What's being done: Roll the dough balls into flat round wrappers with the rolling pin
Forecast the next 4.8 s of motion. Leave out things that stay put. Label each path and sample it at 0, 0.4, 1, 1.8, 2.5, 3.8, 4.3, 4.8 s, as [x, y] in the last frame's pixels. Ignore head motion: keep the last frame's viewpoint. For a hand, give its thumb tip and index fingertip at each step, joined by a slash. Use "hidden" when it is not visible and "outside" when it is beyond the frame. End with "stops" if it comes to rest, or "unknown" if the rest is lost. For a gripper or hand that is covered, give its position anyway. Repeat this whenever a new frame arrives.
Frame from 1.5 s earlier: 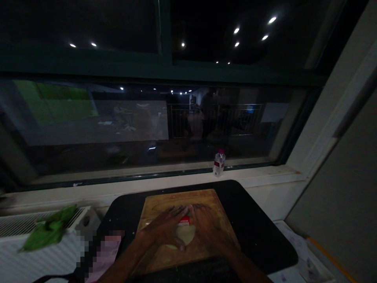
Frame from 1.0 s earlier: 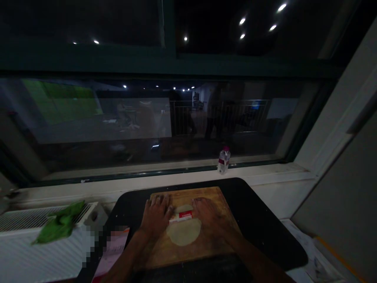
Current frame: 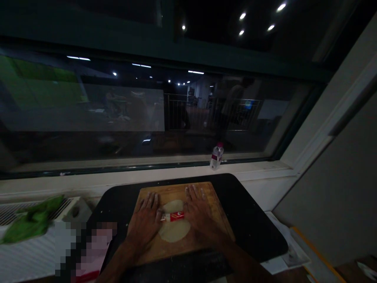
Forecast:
wooden rolling pin with red and white label: [173, 217] [172, 224] [172, 223] [173, 212] [170, 230] [172, 211] [174, 216] [177, 223]
left hand: [158, 209]/[158, 196] [159, 224]/[159, 208] [160, 217]/[162, 205] [164, 198]/[164, 187] [159, 231]/[159, 212] [161, 201]/[162, 190] [162, 212]/[158, 200] [166, 230]/[166, 211]
right hand: [184, 202]/[185, 188] [187, 212]/[187, 198] [188, 213]/[189, 199] [185, 199]/[187, 184] [185, 228]/[189, 209] [179, 194]/[180, 184] [183, 201]/[180, 190] [190, 216]/[188, 201]

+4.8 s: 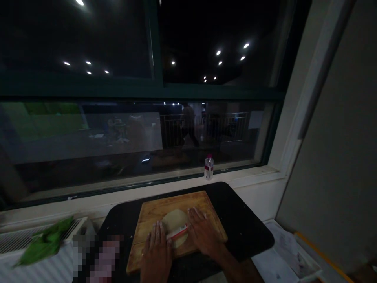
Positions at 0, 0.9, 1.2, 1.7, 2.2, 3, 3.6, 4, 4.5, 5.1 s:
wooden rolling pin with red and white label: [177, 233] [180, 225] [174, 225] [173, 224] [172, 217] [170, 229] [171, 245] [173, 237] [171, 220] [173, 231]
left hand: [167, 241]/[166, 223] [175, 239]/[174, 215] [168, 239]/[169, 212] [158, 217]/[163, 206] [157, 203]/[161, 198] [159, 224]/[158, 208] [158, 248]/[158, 227] [159, 234]/[159, 219] [163, 204]/[163, 197] [162, 228]/[164, 212]
right hand: [188, 224]/[186, 211] [194, 225]/[188, 221] [192, 226]/[186, 220] [185, 212]/[183, 215] [179, 198]/[179, 192] [184, 220]/[183, 207] [188, 247]/[186, 226] [187, 234]/[184, 217] [181, 204]/[179, 195] [183, 223]/[183, 210]

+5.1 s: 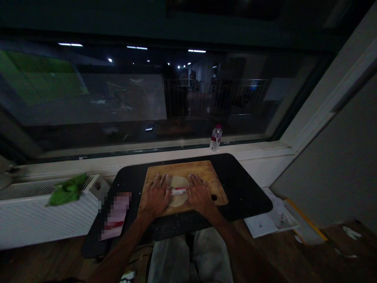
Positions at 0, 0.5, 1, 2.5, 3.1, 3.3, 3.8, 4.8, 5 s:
wooden rolling pin with red and white label: [177, 191] [177, 201] [178, 193] [196, 177] [191, 176] [190, 174] [178, 183] stops
left hand: [167, 188]/[169, 176] [170, 206]/[171, 192] [167, 197]/[170, 187] [174, 209]/[180, 183] [182, 198]/[172, 185] [181, 201]/[183, 183] [162, 178]/[162, 173] [163, 176]/[161, 169] [163, 180]/[162, 173]
right hand: [187, 186]/[188, 175] [188, 206]/[187, 191] [190, 195]/[185, 188] [210, 185]/[206, 180] [205, 185]/[202, 179] [205, 184]/[201, 178] [190, 184]/[186, 180] [187, 178]/[186, 170] [188, 183]/[186, 174]

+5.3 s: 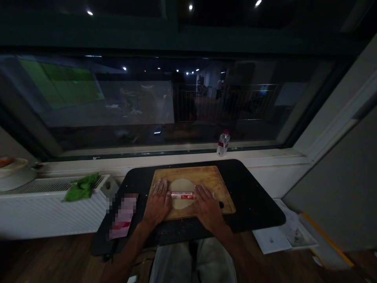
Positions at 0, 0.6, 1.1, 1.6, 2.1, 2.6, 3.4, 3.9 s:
wooden rolling pin with red and white label: [183, 195] [183, 192] [181, 186] [182, 196] [182, 203] [181, 186] [185, 199] [183, 190]
left hand: [168, 194]/[169, 181] [170, 187]/[169, 179] [170, 178]/[170, 170] [170, 196]/[171, 182] [169, 215]/[171, 199] [174, 177]/[171, 170] [175, 205]/[176, 189] [174, 181]/[171, 172]
right hand: [196, 199]/[193, 187] [195, 189]/[191, 180] [192, 177]/[190, 168] [195, 195]/[193, 184] [199, 213]/[194, 197] [190, 178]/[190, 168] [196, 202]/[194, 188] [190, 180]/[191, 171]

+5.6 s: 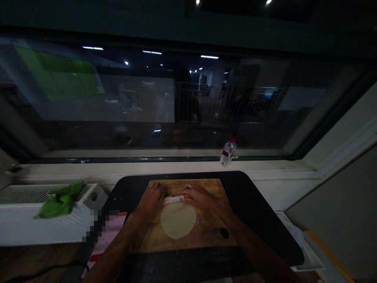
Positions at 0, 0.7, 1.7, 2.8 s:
wooden rolling pin with red and white label: [175, 199] [174, 198] [177, 215] [189, 211]
flat round dough wrapper: [178, 218] [178, 218] [178, 218] [189, 213]
left hand: [162, 192]/[165, 190] [164, 189]/[164, 179] [164, 220]/[167, 203] [186, 227]/[191, 200]
right hand: [183, 197]/[181, 194] [184, 185]/[183, 176] [191, 220]/[189, 201] [206, 218]/[197, 207]

